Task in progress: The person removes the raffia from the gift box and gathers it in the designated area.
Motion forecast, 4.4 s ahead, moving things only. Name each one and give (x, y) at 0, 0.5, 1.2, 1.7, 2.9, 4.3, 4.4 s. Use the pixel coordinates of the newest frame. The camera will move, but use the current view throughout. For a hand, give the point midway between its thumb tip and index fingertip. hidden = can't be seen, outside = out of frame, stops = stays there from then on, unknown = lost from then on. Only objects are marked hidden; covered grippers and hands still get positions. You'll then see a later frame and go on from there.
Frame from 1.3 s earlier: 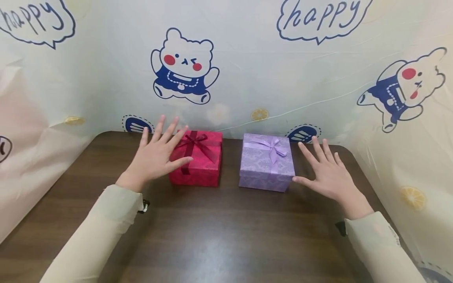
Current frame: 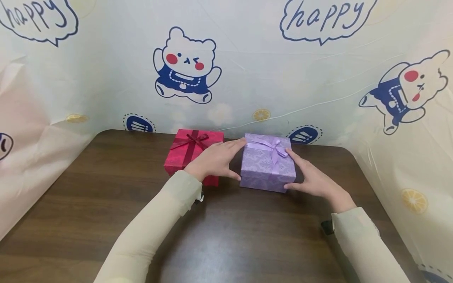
purple gift box lid with ribbon: (268, 156) (269, 156) (269, 155) (270, 151) (276, 145) (278, 150) (279, 153)
left hand: (237, 160) (238, 160) (239, 160) (240, 158) (240, 143) (236, 147) (235, 148)
right hand: (279, 168) (280, 168) (280, 167) (283, 163) (294, 155) (300, 162) (300, 165)

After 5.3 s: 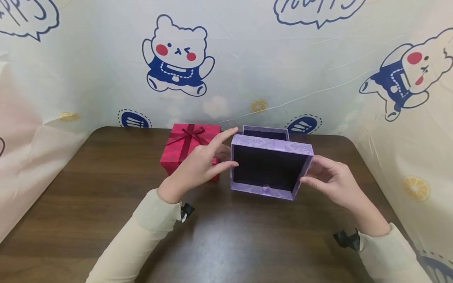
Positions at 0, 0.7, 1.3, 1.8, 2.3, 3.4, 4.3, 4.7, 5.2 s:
purple gift box lid with ribbon: (269, 167) (268, 191) (268, 199) (269, 201) (268, 203) (269, 207) stops
left hand: (229, 150) (235, 173) (237, 180) (240, 180) (240, 181) (236, 180) (242, 146) stops
right hand: (294, 174) (293, 190) (290, 196) (290, 198) (290, 198) (297, 183) (286, 144) (272, 136) (253, 142)

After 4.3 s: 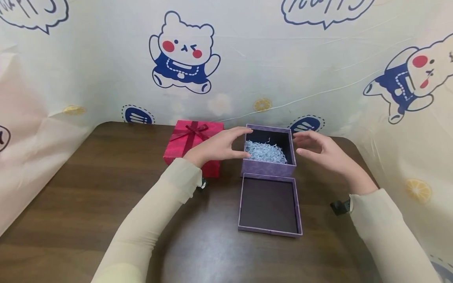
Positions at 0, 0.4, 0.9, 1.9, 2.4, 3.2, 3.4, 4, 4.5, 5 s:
right hand: (289, 143) (276, 135) (256, 140) (246, 150) (245, 150) (245, 154) stops

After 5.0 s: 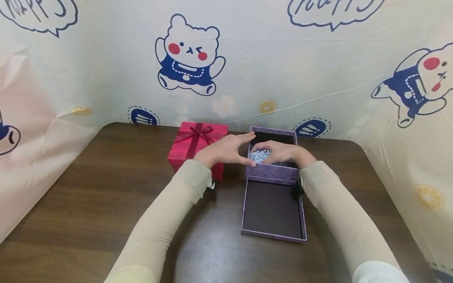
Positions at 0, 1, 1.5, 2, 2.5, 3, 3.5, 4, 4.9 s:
bunch of light blue raffia: (263, 156) (271, 153) (275, 150) (277, 148) (284, 145) (292, 138) (304, 129) (321, 131) (331, 150)
right hand: (248, 160) (258, 151) (264, 144) (267, 140) (277, 134) (287, 124) (301, 116) (318, 116) (329, 135)

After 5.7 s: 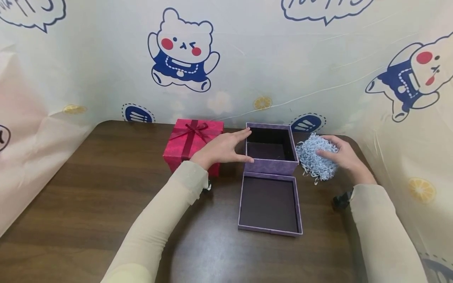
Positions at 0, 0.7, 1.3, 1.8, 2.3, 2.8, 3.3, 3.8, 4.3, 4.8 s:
left hand: (246, 146) (235, 137) (201, 134) (168, 133) (153, 137) (162, 144) (167, 145) (169, 145) stops
right hand: (313, 144) (316, 148) (324, 139) (291, 127) (243, 133) (222, 140) (214, 146) stops

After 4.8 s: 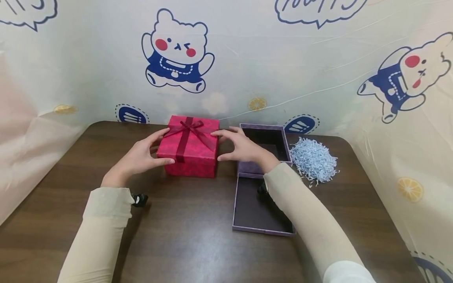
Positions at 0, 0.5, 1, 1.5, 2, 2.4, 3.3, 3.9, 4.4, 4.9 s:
red gift box lid with ribbon: (188, 139) (188, 133) (190, 130) (195, 130) (197, 129) (199, 130) (200, 130) (198, 131) (199, 144) (198, 163)
left hand: (165, 144) (163, 140) (163, 137) (167, 137) (164, 130) (164, 126) (167, 128) (161, 128) (160, 134) (160, 151)
right hand: (208, 146) (208, 140) (210, 137) (218, 135) (221, 133) (225, 133) (228, 133) (226, 138) (225, 146) (223, 163)

